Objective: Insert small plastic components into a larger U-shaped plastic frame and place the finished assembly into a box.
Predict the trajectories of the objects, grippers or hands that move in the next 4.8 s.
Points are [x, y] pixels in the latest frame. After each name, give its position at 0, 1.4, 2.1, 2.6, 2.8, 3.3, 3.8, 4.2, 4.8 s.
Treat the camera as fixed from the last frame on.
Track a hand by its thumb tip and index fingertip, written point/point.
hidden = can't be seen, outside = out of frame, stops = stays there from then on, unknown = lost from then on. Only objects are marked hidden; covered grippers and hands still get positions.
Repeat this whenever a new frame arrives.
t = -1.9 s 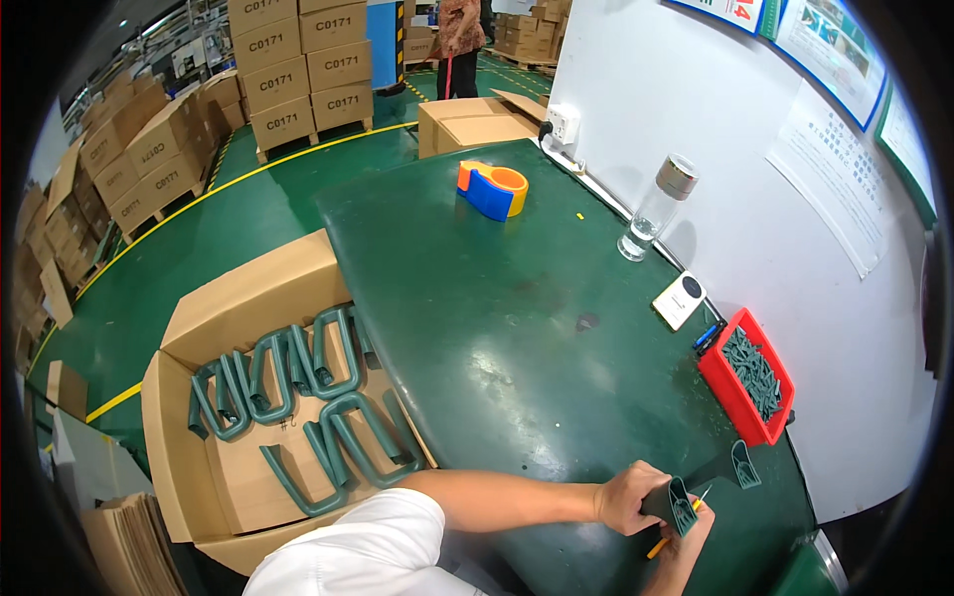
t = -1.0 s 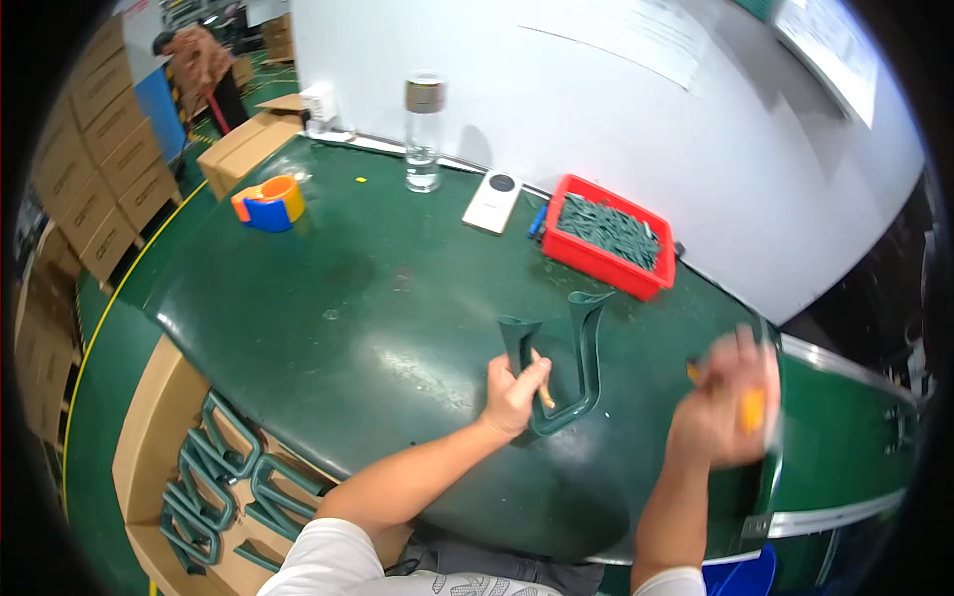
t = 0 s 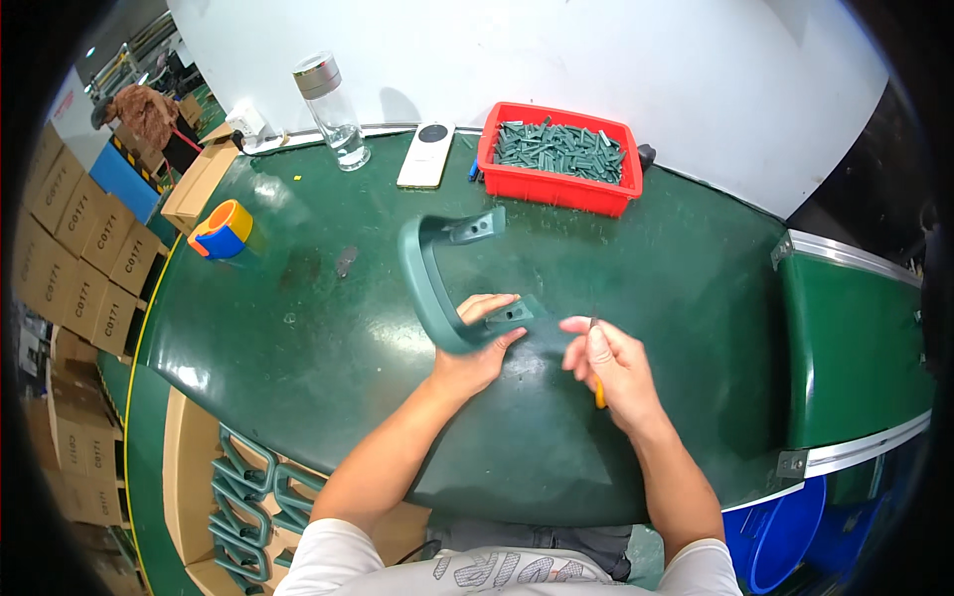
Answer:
green U-shaped plastic frame: [419, 276] [451, 261] [377, 286] [375, 292] [380, 291] [394, 293] [418, 297] [412, 293] [406, 289]
yellow utility knife: [598, 372] [595, 368] [591, 369] [586, 376] [585, 376] [587, 372] [592, 359] [586, 381] [580, 403]
left hand: [524, 328]/[514, 299] [531, 364]/[526, 337] [521, 372]/[513, 334] [518, 379]/[509, 343] [519, 379]/[510, 342] [522, 398]/[515, 353] [539, 410]/[541, 371] [532, 411]/[531, 366] [524, 405]/[522, 359]
right hand: [583, 331]/[564, 332] [570, 361]/[584, 359] [573, 369]/[586, 363] [567, 379]/[581, 375] [567, 380]/[581, 376] [569, 377]/[582, 371] [579, 361]/[588, 356] [573, 381]/[595, 397] [568, 398]/[593, 411]

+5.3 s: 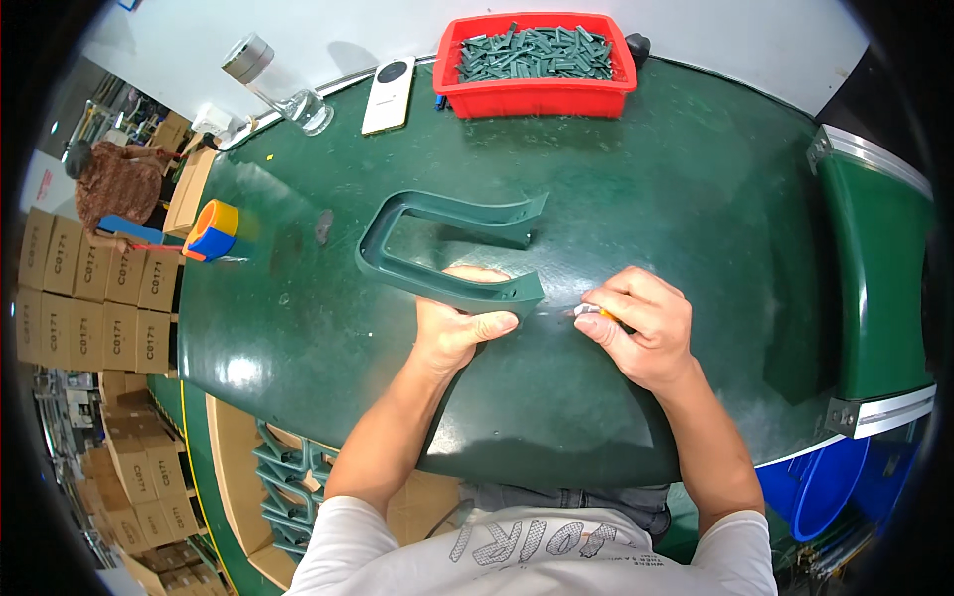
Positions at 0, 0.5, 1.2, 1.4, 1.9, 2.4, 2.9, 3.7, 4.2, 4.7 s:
green U-shaped plastic frame: [379, 231] [386, 231] [391, 233] [392, 232] [396, 237] [397, 243] [398, 242] [402, 228] [412, 225] [405, 244]
yellow utility knife: [602, 311] [602, 304] [634, 266] [634, 268] [634, 265] [660, 297] [655, 318] [660, 305] [658, 300] [632, 322]
left hand: [508, 323]/[498, 276] [509, 331]/[505, 285] [517, 369]/[518, 309] [523, 369]/[524, 314] [520, 387]/[520, 325] [522, 400]/[520, 344] [521, 403]/[522, 347] [449, 349]/[468, 291] [436, 326]/[475, 286] [403, 278]/[476, 280]
right hand: [575, 324]/[591, 303] [581, 316]/[597, 297] [620, 263]/[627, 260] [617, 264]/[624, 261] [620, 260]/[628, 259] [657, 235]/[638, 271] [640, 256]/[632, 305] [664, 233]/[647, 277] [661, 229]/[643, 261] [614, 287]/[604, 292]

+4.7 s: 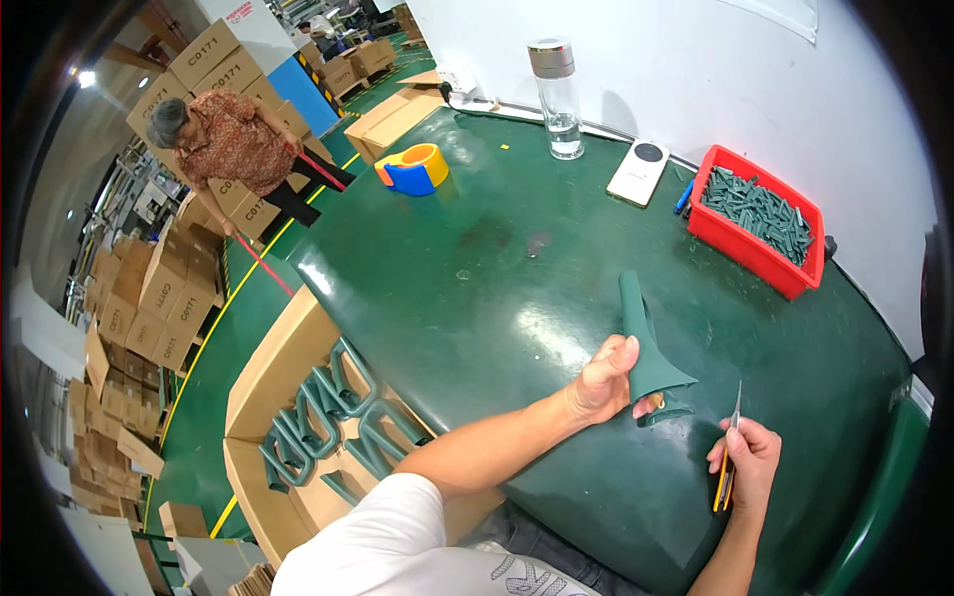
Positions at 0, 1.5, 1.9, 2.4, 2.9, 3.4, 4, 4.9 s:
green U-shaped plastic frame: [635, 310] [660, 317] [660, 317] [646, 310] [481, 294] [280, 446] [334, 458] [330, 453]
yellow utility knife: [727, 459] [676, 447] [675, 447] [698, 462] [743, 457] [753, 453] [736, 464] hidden
left hand: [625, 336]/[661, 369] [623, 319]/[643, 378] [633, 328]/[643, 382] [657, 342]/[657, 369] [601, 367]/[594, 387] [340, 455]/[344, 475] [369, 464]/[376, 493] [699, 439]/[674, 442]
right hand: [732, 427]/[721, 427] [674, 452]/[679, 455] [672, 453]/[679, 445] [688, 453]/[690, 440] [749, 419]/[739, 417] [768, 417]/[761, 406] [747, 428]/[741, 419] [810, 528]/[802, 504]

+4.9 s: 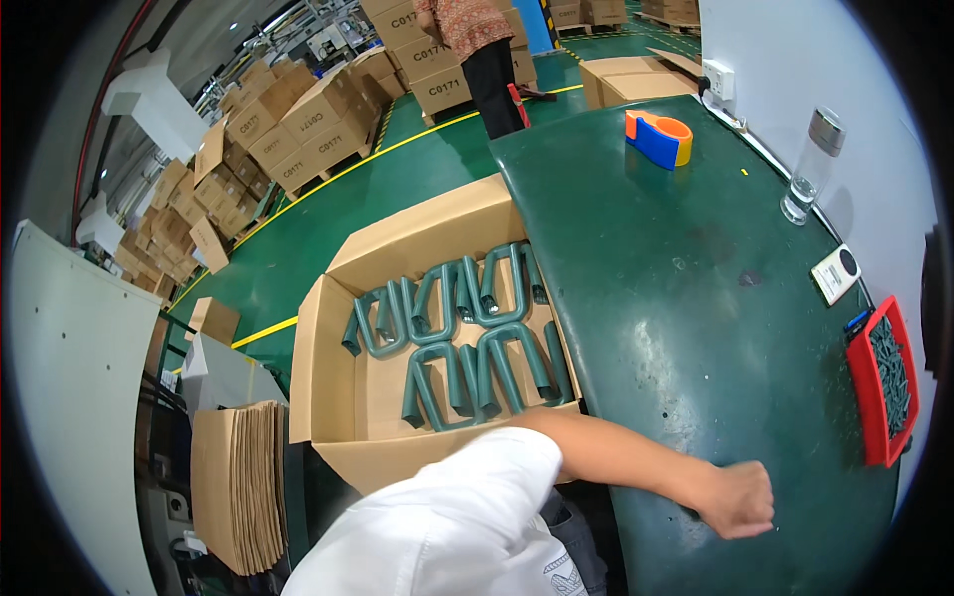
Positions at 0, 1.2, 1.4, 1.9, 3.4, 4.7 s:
green U-shaped plastic frame: hidden hidden hidden hidden [770, 494] [805, 475]
yellow utility knife: hidden hidden hidden hidden [800, 519] [765, 538]
left hand: [755, 523]/[737, 515] [788, 526]/[772, 523] [782, 508]/[766, 509] [782, 505]/[759, 505] [805, 416]/[793, 439] [808, 467]/[792, 459]

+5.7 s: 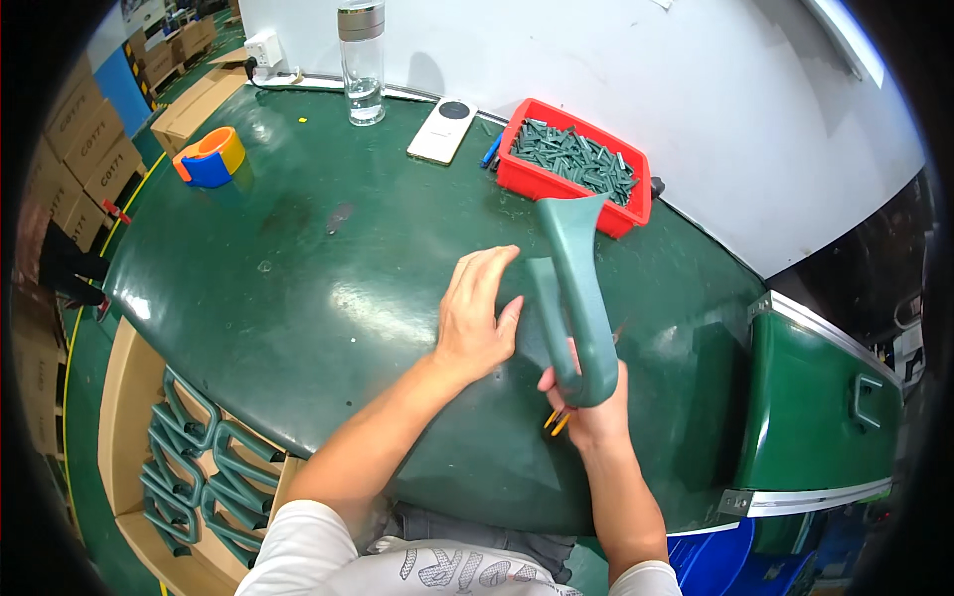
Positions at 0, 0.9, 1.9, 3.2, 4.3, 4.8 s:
green U-shaped plastic frame: [590, 358] [515, 253] [510, 250] [470, 237] [484, 245] [481, 238]
yellow utility knife: [568, 413] [590, 378] [589, 378] [594, 389] [601, 382] [582, 405]
left hand: [519, 294]/[519, 269] [547, 356]/[542, 329] [543, 360]/[539, 334] [529, 375]/[529, 323] [542, 397]/[547, 350] [540, 392]/[542, 342]
right hand: [573, 345]/[557, 346] [576, 374]/[587, 370] [574, 375]/[588, 372] [577, 387]/[584, 391] [606, 376]/[589, 392] [584, 396]/[578, 424]

